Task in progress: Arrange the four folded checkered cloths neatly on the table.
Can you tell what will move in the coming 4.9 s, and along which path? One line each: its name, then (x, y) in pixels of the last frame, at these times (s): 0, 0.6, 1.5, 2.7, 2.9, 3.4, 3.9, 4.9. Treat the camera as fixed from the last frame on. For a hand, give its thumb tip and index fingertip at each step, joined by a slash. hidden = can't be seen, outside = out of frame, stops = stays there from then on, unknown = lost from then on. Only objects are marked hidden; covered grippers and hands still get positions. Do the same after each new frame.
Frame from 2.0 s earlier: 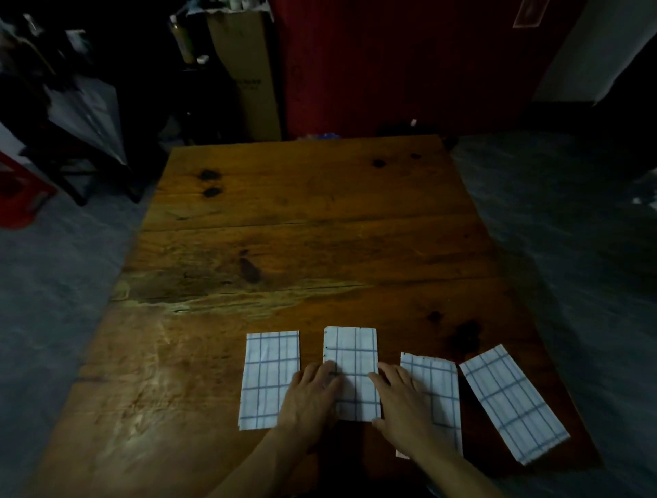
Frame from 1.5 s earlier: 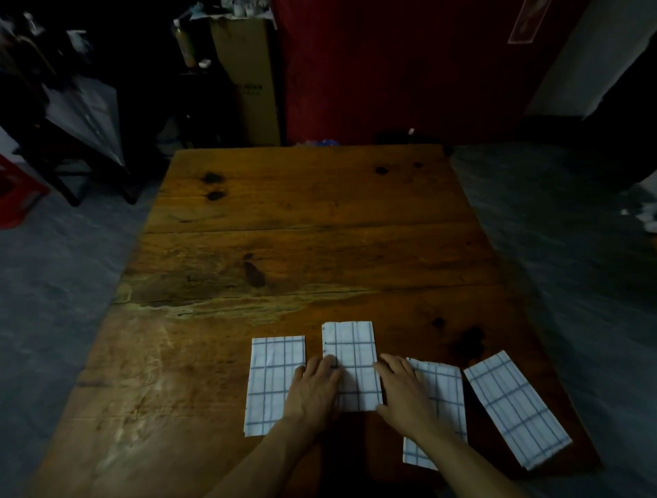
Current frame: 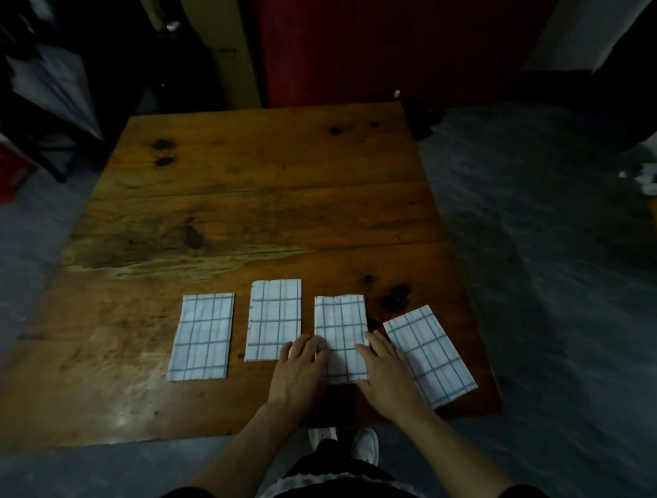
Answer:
folded white checkered cloth: (342, 338) (338, 325) (348, 329) (343, 324) stops
folded white checkered cloth: (430, 354) (429, 352) (425, 356) (402, 316) stops
left hand: (326, 390)/(327, 356) (342, 355)/(340, 321) (437, 409)/(430, 362) (360, 337)/(360, 297) (363, 347)/(363, 311) (361, 351)/(355, 309) (355, 366)/(356, 316) (367, 356)/(361, 315)
right hand: (356, 374)/(355, 338) (385, 353)/(384, 324) (455, 400)/(449, 364) (399, 339)/(395, 300) (395, 346)/(391, 305) (392, 345)/(390, 303) (396, 349)/(391, 302) (397, 350)/(392, 302)

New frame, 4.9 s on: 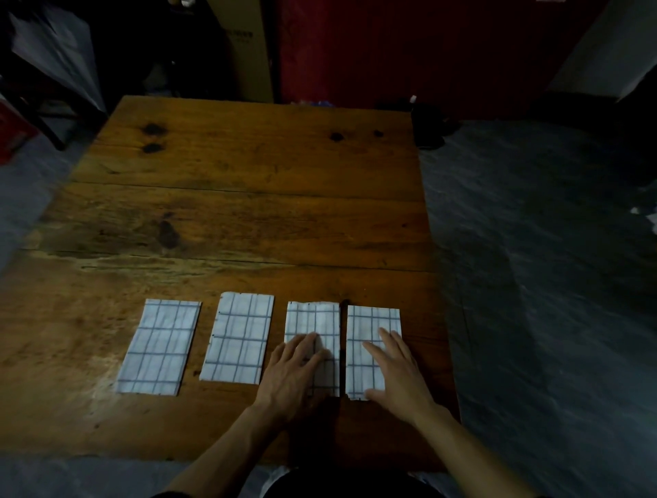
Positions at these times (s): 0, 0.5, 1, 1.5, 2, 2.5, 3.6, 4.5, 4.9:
folded white checkered cloth: (238, 337) (238, 337) (238, 337) (238, 337) (238, 337) (239, 337) (245, 348) stops
left hand: (329, 393)/(331, 346) (327, 396)/(330, 348) (328, 380)/(321, 332) (282, 373)/(279, 336) (225, 361)/(225, 322) (239, 362)/(247, 319) (261, 375)/(267, 326) (263, 373)/(269, 322) (265, 371)/(267, 316)
right hand: (363, 389)/(366, 335) (365, 388)/(366, 334) (364, 371)/(371, 325) (346, 359)/(357, 319) (264, 364)/(279, 325) (277, 369)/(291, 330) (291, 374)/(296, 327) (291, 375)/(297, 328) (289, 372)/(302, 323)

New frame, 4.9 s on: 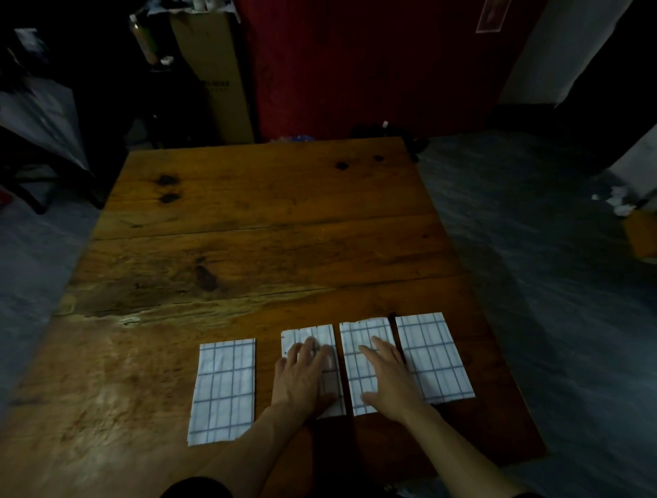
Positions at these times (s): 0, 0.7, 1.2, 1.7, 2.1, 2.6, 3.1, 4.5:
folded white checkered cloth: (223, 390) (223, 390) (223, 390) (223, 390) (225, 390) (226, 389) (231, 387) (241, 381)
left hand: (337, 394)/(326, 340) (298, 373)/(276, 331) (211, 405)/(201, 365) (212, 425)/(210, 382) (221, 433)/(228, 379) (230, 432)/(232, 384) (237, 425)/(238, 372) (255, 421)/(251, 367)
right hand: (360, 390)/(361, 341) (346, 354)/(351, 318) (286, 389)/(297, 351) (267, 414)/(278, 374) (302, 403)/(290, 364) stops

